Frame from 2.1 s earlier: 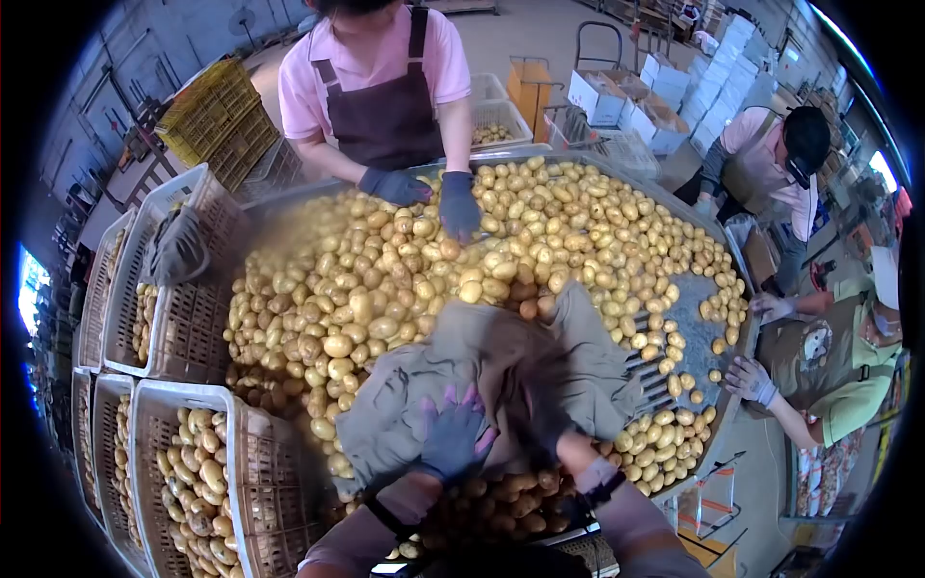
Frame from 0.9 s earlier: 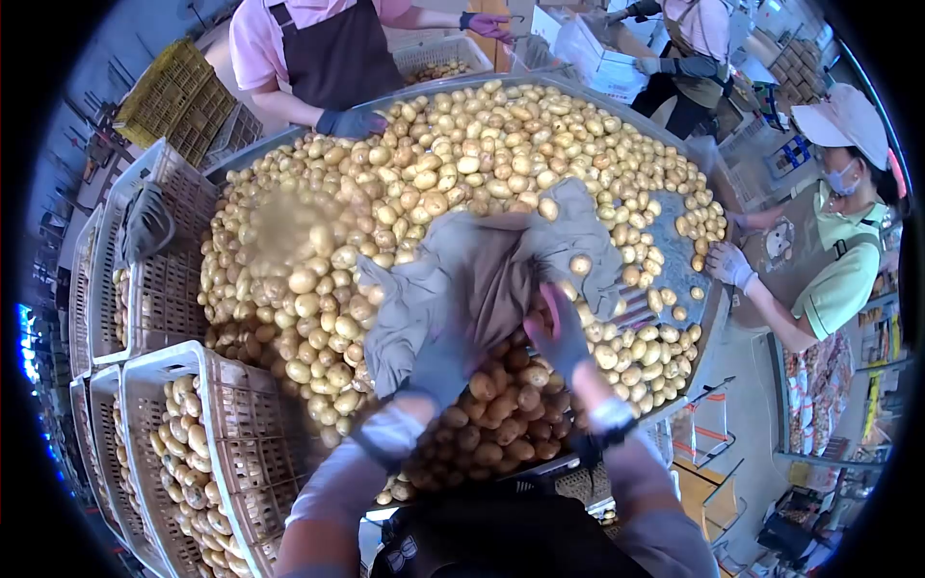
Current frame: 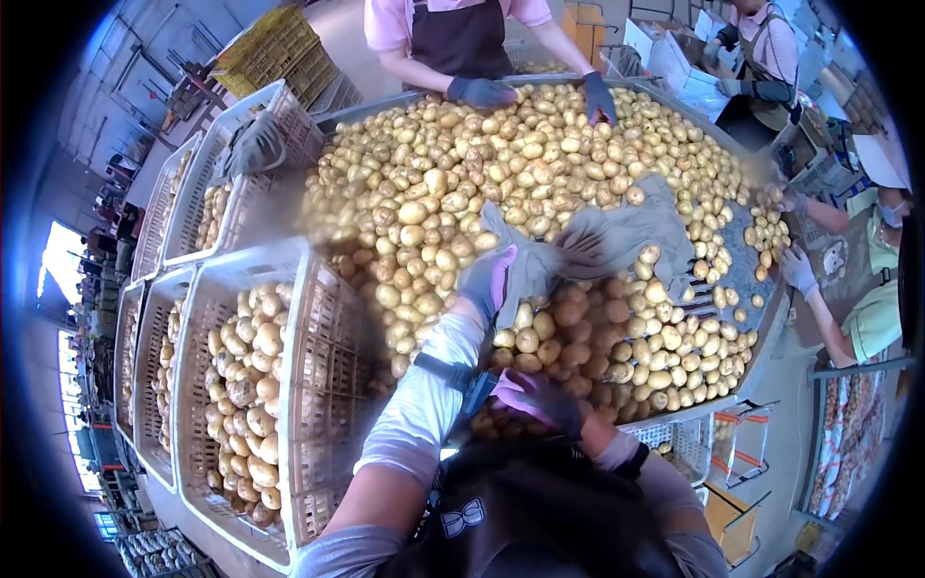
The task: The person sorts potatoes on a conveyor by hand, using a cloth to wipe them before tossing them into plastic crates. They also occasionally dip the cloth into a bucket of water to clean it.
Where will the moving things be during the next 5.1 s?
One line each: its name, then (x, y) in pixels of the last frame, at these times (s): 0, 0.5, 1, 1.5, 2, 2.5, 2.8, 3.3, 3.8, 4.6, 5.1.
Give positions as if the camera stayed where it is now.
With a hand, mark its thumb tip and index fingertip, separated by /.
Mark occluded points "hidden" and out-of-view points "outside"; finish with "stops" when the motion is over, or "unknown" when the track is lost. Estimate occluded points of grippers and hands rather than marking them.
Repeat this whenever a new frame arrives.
grey cloth: (581, 249) (582, 251) (554, 263) (536, 241) (535, 285) (563, 293) (528, 275) (523, 270) (520, 266) (517, 267) (551, 265)
small handful of potatoes: hidden hidden hidden hidden (629, 357) (633, 369) (636, 378) hidden hidden (572, 293) (666, 414)
left hand: (509, 245)/(521, 245) (548, 287)/(541, 278) (426, 265)/(465, 260) (515, 331)/(547, 270) (525, 361)/(530, 344) (565, 356)/(574, 362) (405, 284)/(434, 269) (445, 317)/(430, 292) (433, 296)/(428, 279) (441, 298)/(430, 275) (444, 291)/(443, 267)
right hand: (502, 391)/(494, 371) (479, 385)/(473, 404) (617, 296)/(630, 288) (628, 347)/(632, 326) (617, 366)/(629, 347) (558, 395)/(567, 377) (648, 374)/(648, 348) (637, 298)/(637, 286) (593, 301)/(592, 287) (579, 301)/(580, 276) (686, 407)/(670, 388)

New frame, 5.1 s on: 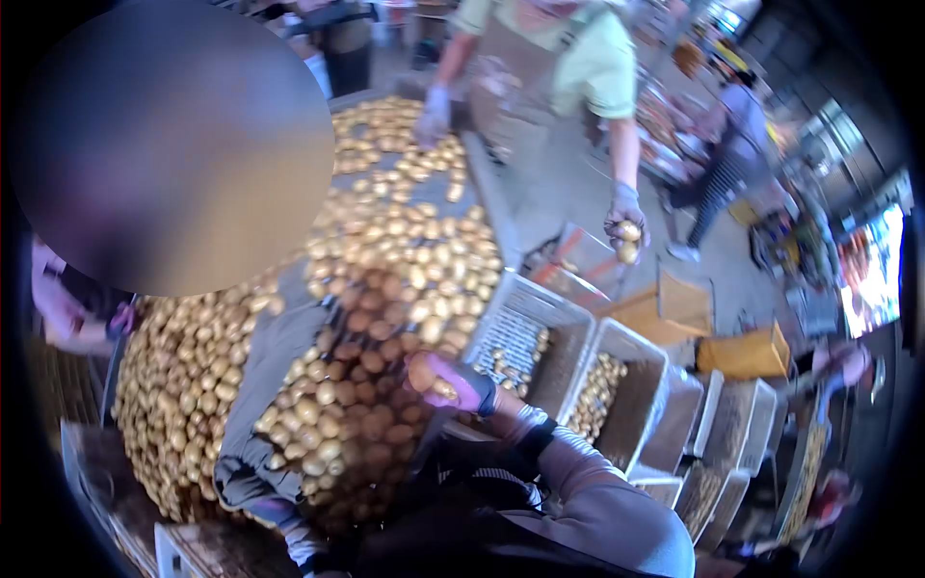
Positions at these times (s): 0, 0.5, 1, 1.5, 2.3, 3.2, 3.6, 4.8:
grey cloth: (270, 368) (272, 357) (264, 351) (261, 367) (256, 386) (256, 394) (257, 397) (245, 512)
small handful of potatoes: (428, 379) (577, 393) (654, 457) hidden hidden hidden hidden hidden
left hand: (238, 466)/(223, 451) (241, 465)/(225, 456) (230, 464)/(218, 454) (229, 467)/(215, 451) (234, 474)/(218, 464) (237, 472)/(223, 465) (239, 473)/(225, 465) (210, 557)/(198, 554)
right hand: (433, 359)/(410, 358) (599, 382)/(576, 376) (660, 453)/(653, 448) (642, 443)/(621, 430) (365, 349)/(360, 307) (373, 278)/(372, 264) (377, 320)/(341, 303) (281, 369)/(255, 351)

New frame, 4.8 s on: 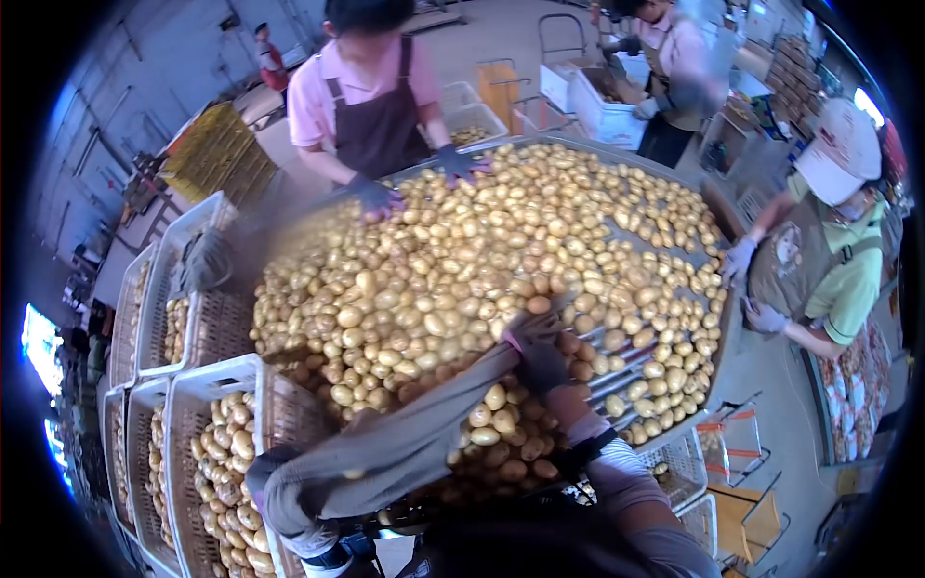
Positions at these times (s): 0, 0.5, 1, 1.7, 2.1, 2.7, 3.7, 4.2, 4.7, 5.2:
grey cloth: (397, 441) (517, 409) (490, 424) (473, 354) (466, 379) (476, 362) (590, 368) stops
left hand: (335, 457)/(318, 443) (313, 410)/(309, 411) (285, 351)/(275, 343) (455, 346)/(445, 325) (463, 387)/(452, 361) (418, 374)/(406, 346) (408, 449)/(399, 429) (427, 449)/(417, 431) (434, 446)/(422, 425) (462, 442)/(454, 411)
right hand: (518, 357)/(508, 327) (651, 391)/(632, 367) (639, 336)/(651, 304) (514, 333)/(524, 300) (499, 391)/(496, 347) (566, 313)/(570, 303) (481, 360)/(488, 341) (453, 430)/(463, 414) (432, 369)/(429, 357) (511, 398)/(487, 399)

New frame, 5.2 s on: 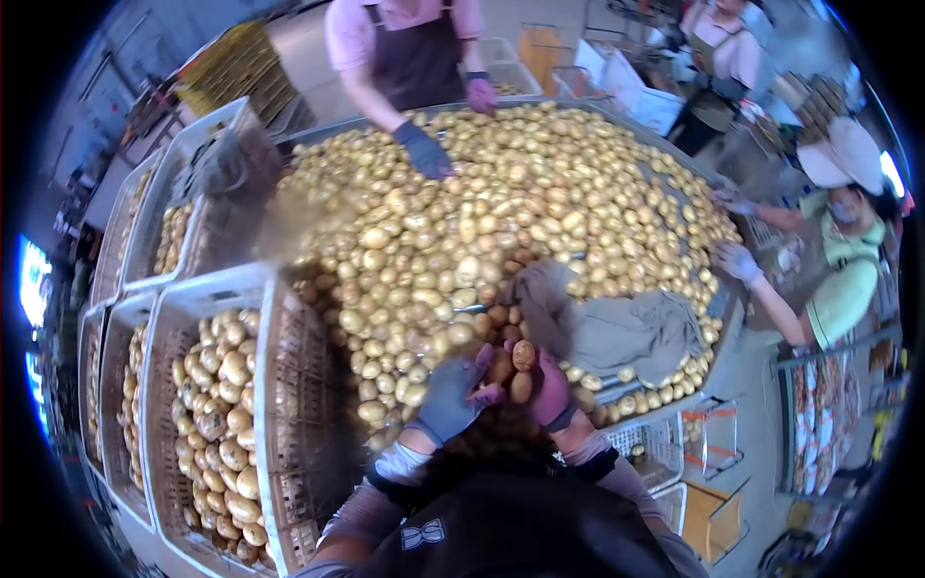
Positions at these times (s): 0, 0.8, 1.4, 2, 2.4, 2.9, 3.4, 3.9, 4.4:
yellow potato: hidden hidden (475, 356) (530, 367) hidden hidden hidden hidden hidden
left hand: (489, 382)/(485, 347) (398, 330)/(393, 316) (416, 333)/(413, 305) (519, 386)/(521, 346) (380, 329)/(371, 313) (437, 354)/(431, 340) (403, 322)/(400, 306) (417, 250)/(413, 243) (419, 313)/(417, 309)
right hand: (543, 341)/(516, 340) (664, 486)/(667, 487) (473, 365)/(477, 340) (531, 364)/(522, 347) (679, 486)/(681, 485) (525, 356)/(529, 339) (434, 342)/(436, 330) (469, 358)/(473, 350) (480, 363)/(484, 343)

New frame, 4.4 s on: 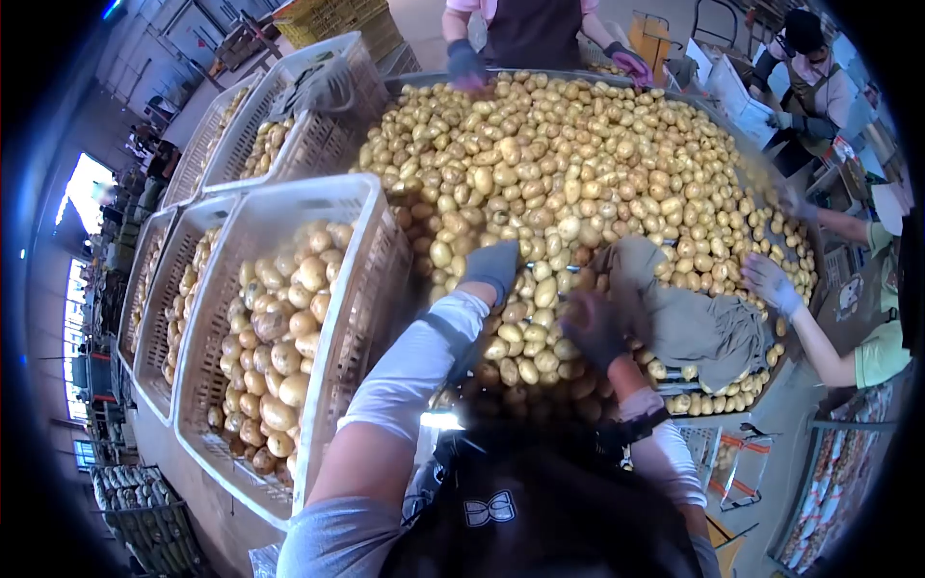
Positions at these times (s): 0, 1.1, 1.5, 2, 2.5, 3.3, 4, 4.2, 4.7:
handful of potatoes: hidden (651, 360) (695, 376) hidden hidden hidden hidden hidden hidden
left hand: (512, 258)/(510, 254) (640, 382)/(661, 364) (652, 375)/(682, 357) (553, 254)/(556, 234) (468, 306)/(462, 287) (487, 227)/(468, 223) (507, 292)/(491, 286) (505, 308)/(491, 293) (588, 165)/(599, 151)
right hand: (561, 319)/(570, 301) (678, 338)/(649, 321) (729, 370)/(713, 350) (694, 518)/(696, 524) (509, 355)/(503, 336) (604, 307)/(612, 301) (517, 303)/(518, 279) (520, 315)/(524, 285) (644, 218)/(655, 192)

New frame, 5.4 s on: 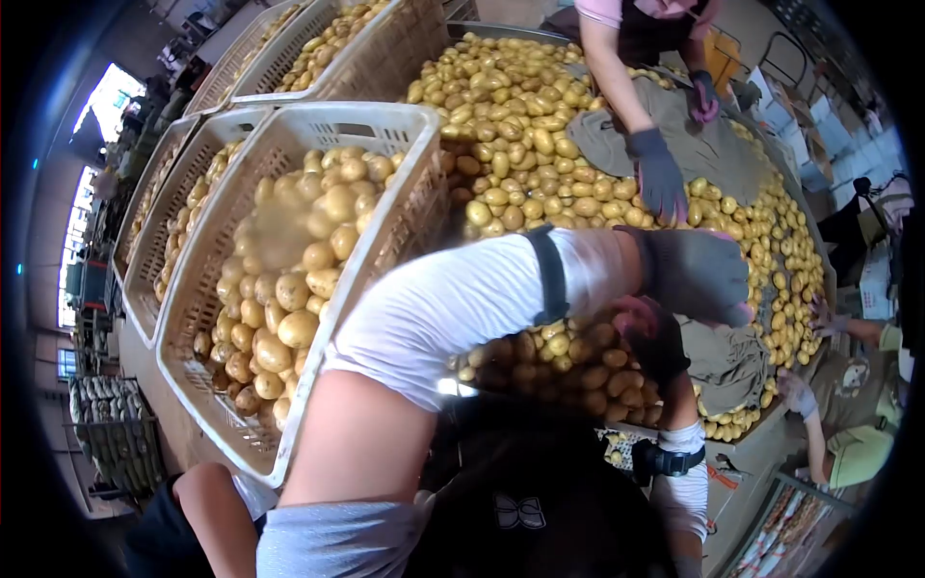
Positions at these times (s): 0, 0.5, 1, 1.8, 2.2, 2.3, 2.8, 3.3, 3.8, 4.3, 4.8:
left hand: (707, 315)/(707, 304) (778, 194)/(785, 185) (692, 324)/(708, 311) (534, 241)/(542, 221) (532, 240)/(547, 226) (533, 238)/(546, 226) (589, 215)/(597, 214) (679, 273)/(695, 269) (645, 304)/(655, 283) (532, 266)/(532, 252) (564, 250)/(570, 226)
right hand: (623, 324)/(621, 306) (612, 356)/(610, 340) (620, 341)/(620, 330) (550, 279)/(544, 248) (617, 288)/(617, 281) (593, 288)/(598, 284) (463, 431)/(469, 421) (491, 388)/(486, 384) (594, 338)/(592, 333) (588, 300)/(589, 285) (587, 277)/(588, 271)

